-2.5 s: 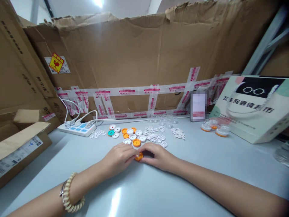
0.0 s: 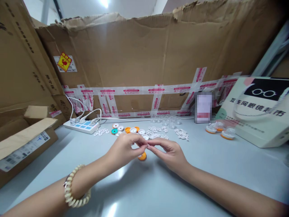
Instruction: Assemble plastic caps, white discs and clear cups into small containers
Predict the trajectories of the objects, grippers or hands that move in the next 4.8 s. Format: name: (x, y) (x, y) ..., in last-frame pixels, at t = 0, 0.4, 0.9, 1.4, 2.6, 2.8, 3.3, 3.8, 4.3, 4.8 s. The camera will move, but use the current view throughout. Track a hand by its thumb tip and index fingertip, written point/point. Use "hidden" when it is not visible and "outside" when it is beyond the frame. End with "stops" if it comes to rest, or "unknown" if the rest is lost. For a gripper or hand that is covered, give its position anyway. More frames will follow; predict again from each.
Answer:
white plastic cap: (130, 140) (130, 140) (130, 140) (130, 140) (130, 140) (130, 140) (129, 141) (139, 145) (138, 149) (140, 151)
small white gear: (148, 146) (140, 155) (141, 154) (141, 155) (140, 155) (140, 155) (140, 155) hidden hidden hidden
left hand: (146, 145)/(148, 148) (138, 154)/(141, 156) (133, 159)/(141, 159) (134, 160)/(142, 159) (131, 151)/(138, 151) (126, 142)/(129, 141) (132, 143)/(131, 137) (136, 146)/(142, 138) (139, 153)/(144, 147) (139, 155)/(145, 150)
right hand: (149, 148)/(145, 145) (148, 149)/(145, 151) (146, 154)/(142, 156) (146, 155)/(143, 157) (149, 149)/(144, 150) (145, 157)/(143, 150) (145, 162)/(144, 150) stops

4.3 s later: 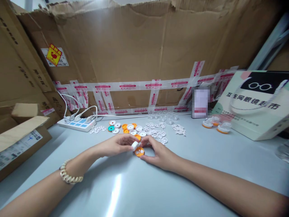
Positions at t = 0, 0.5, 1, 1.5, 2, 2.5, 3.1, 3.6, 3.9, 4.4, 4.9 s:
orange plastic cap: (140, 152) (140, 153) hidden hidden hidden (144, 143) (145, 142) hidden hidden hidden hidden
white plastic cap: (135, 146) (138, 148) (139, 151) (140, 152) (141, 149) (142, 140) (143, 139) (142, 143) (140, 148) (139, 152) (139, 152)
left hand: (136, 149)/(141, 144) (136, 152)/(142, 146) (137, 152)/(143, 154) (137, 153)/(143, 157) (140, 156)/(145, 154) (141, 147)/(149, 139) (142, 146)/(145, 130) (140, 149)/(147, 139) (141, 153)/(147, 145) (140, 157)/(145, 153) (139, 158)/(146, 146)
right hand: (142, 157)/(141, 146) (142, 157)/(141, 146) (141, 158)/(142, 146) (142, 157)/(142, 147) (143, 157)/(143, 145) (147, 141)/(141, 142) (149, 140)/(144, 139) (147, 142)/(143, 142) (144, 145)/(140, 148) (146, 144)/(150, 150) (173, 124)/(177, 126)

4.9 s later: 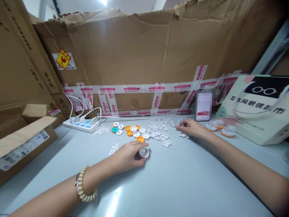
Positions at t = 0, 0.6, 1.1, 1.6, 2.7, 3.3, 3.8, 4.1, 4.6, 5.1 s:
small white plastic stem: hidden hidden hidden hidden (141, 113) (140, 108) (142, 110) (144, 112) (146, 115) (148, 118)
white perforated disc: hidden hidden hidden (169, 136) (142, 112) (141, 108) (143, 110) (145, 112) (146, 115) (148, 118)
left hand: (143, 159)/(150, 147) (145, 159)/(150, 146) (145, 159)/(150, 146) (147, 159)/(149, 143) (143, 119)/(146, 118) (140, 111)/(143, 110) (143, 115)/(145, 112) (144, 116)/(146, 115) (147, 120)/(148, 118) (149, 121)/(149, 120)
right hand: (176, 127)/(180, 128) (171, 128)/(169, 127) (169, 130)/(168, 134) (171, 137)/(170, 138) (141, 120)/(147, 112) (150, 126)/(147, 126) (152, 124)/(149, 124) (152, 117)/(149, 117) (157, 128)/(153, 131) (161, 134)/(158, 137)

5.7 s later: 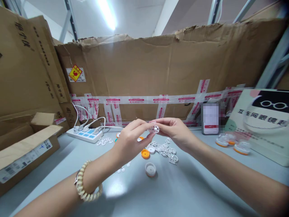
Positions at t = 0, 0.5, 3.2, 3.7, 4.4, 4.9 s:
white perforated disc: (156, 129) (154, 125) (179, 138) (160, 153) (158, 156) (163, 147)
left hand: (153, 132)/(157, 127) (149, 129)/(155, 123) (143, 163)/(145, 120) (142, 171)/(146, 143) (155, 171)/(152, 154) (155, 161)/(153, 153)
right hand: (152, 125)/(150, 123) (154, 122)/(148, 120) (170, 167)/(164, 127) (154, 174)/(150, 145) (155, 156)/(156, 151) (161, 149)/(162, 144)

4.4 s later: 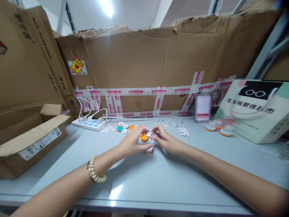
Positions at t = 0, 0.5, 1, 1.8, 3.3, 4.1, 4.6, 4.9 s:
white perforated disc: (154, 136) (158, 128) (165, 128) (160, 131) (147, 143) (149, 144) (149, 142) (150, 145)
left hand: (151, 147)/(150, 135) (152, 140)/(150, 134) (157, 130)/(156, 127) (156, 124)/(155, 121) (143, 139)/(144, 142) (147, 146)/(151, 141) (147, 145)/(152, 141) (147, 145)/(153, 143)
right hand: (152, 137)/(153, 133) (156, 129)/(158, 127) (163, 125)/(164, 120) (159, 132)/(158, 128) (148, 143)/(146, 142) (151, 144)/(146, 142) stops

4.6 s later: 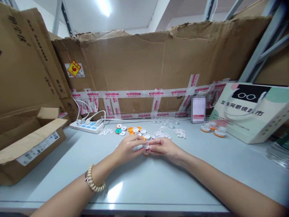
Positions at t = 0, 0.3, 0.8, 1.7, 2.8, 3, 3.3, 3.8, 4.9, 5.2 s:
left hand: (145, 148)/(150, 144) (145, 149)/(151, 146) (148, 148)/(152, 141) (145, 150)/(151, 145) (145, 143)/(147, 138) (145, 146)/(148, 141) (145, 147)/(150, 144) (146, 149)/(151, 145) (147, 148)/(150, 147) (146, 148)/(149, 145)
right hand: (148, 148)/(144, 145) (148, 149)/(145, 146) (148, 145)/(146, 143) (149, 147)/(146, 146) (149, 150)/(152, 142) (148, 156)/(150, 146) (146, 154)/(150, 146) stops

